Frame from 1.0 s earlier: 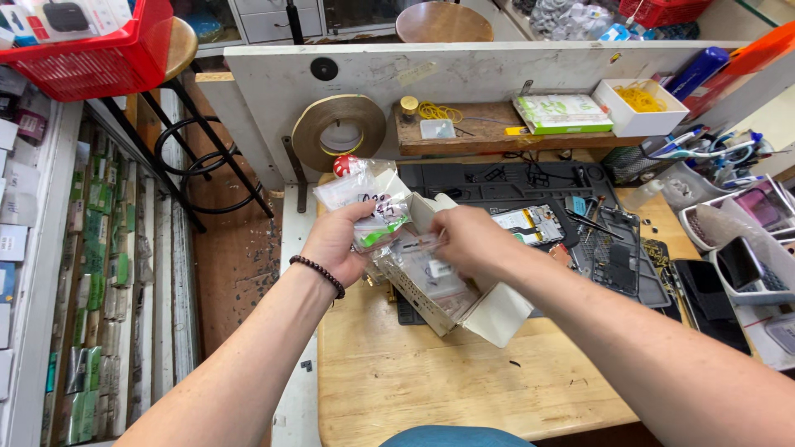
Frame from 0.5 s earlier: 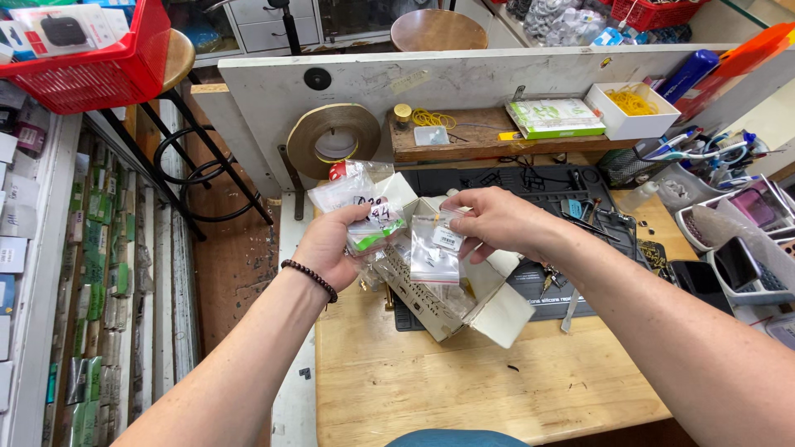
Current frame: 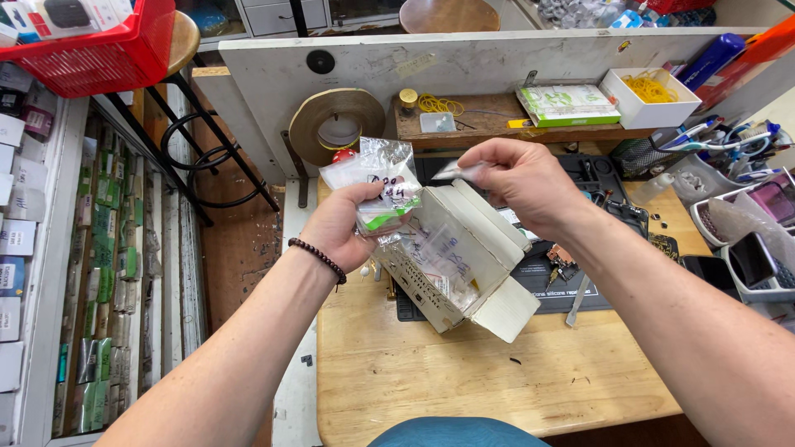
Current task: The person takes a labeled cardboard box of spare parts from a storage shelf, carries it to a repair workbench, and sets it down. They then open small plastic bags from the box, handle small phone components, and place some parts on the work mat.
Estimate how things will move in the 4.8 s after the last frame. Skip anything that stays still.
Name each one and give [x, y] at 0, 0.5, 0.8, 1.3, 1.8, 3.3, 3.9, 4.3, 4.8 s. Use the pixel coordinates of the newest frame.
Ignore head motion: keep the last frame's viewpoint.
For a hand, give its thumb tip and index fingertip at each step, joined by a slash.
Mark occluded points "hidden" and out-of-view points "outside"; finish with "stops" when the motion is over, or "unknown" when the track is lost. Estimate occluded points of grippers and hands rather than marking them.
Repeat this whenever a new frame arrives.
bunch of clear plastic parts bags with green label: [376, 189] [385, 192] [388, 193] [401, 196] [394, 194] [411, 199] [409, 199] [397, 202] [399, 204]
small zip bag with white barcode label: [461, 171] [480, 178] [465, 167] [438, 189] [422, 195] [452, 184] [454, 196] [430, 201] [441, 196]
left hand: [378, 183]/[391, 176] [387, 188]/[399, 182] [392, 189]/[404, 183] [409, 191]/[429, 184] [400, 188]/[422, 180] [418, 197]/[438, 188] [415, 199]/[434, 193] [401, 202]/[417, 194] [401, 204]/[417, 197]
right hand: [470, 173]/[466, 169] [489, 178]/[490, 176] [480, 173]/[471, 163] [452, 186]/[443, 168] [434, 189]/[424, 161] [466, 178]/[466, 162] [462, 175]/[453, 182] [456, 201]/[439, 188] [448, 206]/[443, 209]

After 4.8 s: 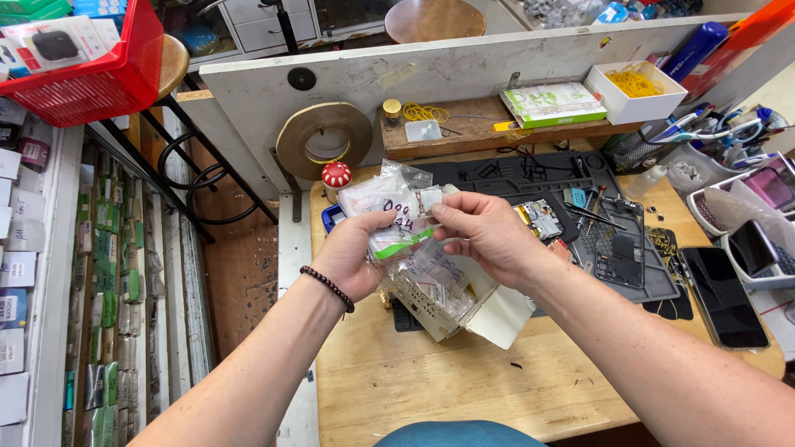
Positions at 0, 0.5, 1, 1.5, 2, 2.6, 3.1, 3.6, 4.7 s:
bunch of clear plastic parts bags with green label: [389, 211] [390, 212] [394, 211] [394, 211] [393, 207] [396, 210] [396, 210] [398, 213] [405, 212]
small zip bag with white barcode label: [430, 201] [436, 190] [440, 190] [445, 191] [439, 213] [442, 210] [437, 209] [438, 212] [433, 226]
left hand: [390, 212]/[407, 203] [392, 211]/[409, 205] [396, 210]/[414, 203] [397, 208]/[412, 200] [398, 206]/[417, 200] [399, 210]/[415, 200] [399, 209]/[417, 201] [402, 213]/[418, 203] [417, 216]/[430, 205]
right hand: [438, 210]/[433, 214] [451, 200]/[441, 207] [454, 198]/[447, 202] [452, 200]/[451, 204] [460, 200]/[451, 191] [460, 205]/[451, 194] [455, 213]/[446, 189] [453, 205]/[446, 193] [446, 211]/[428, 205]

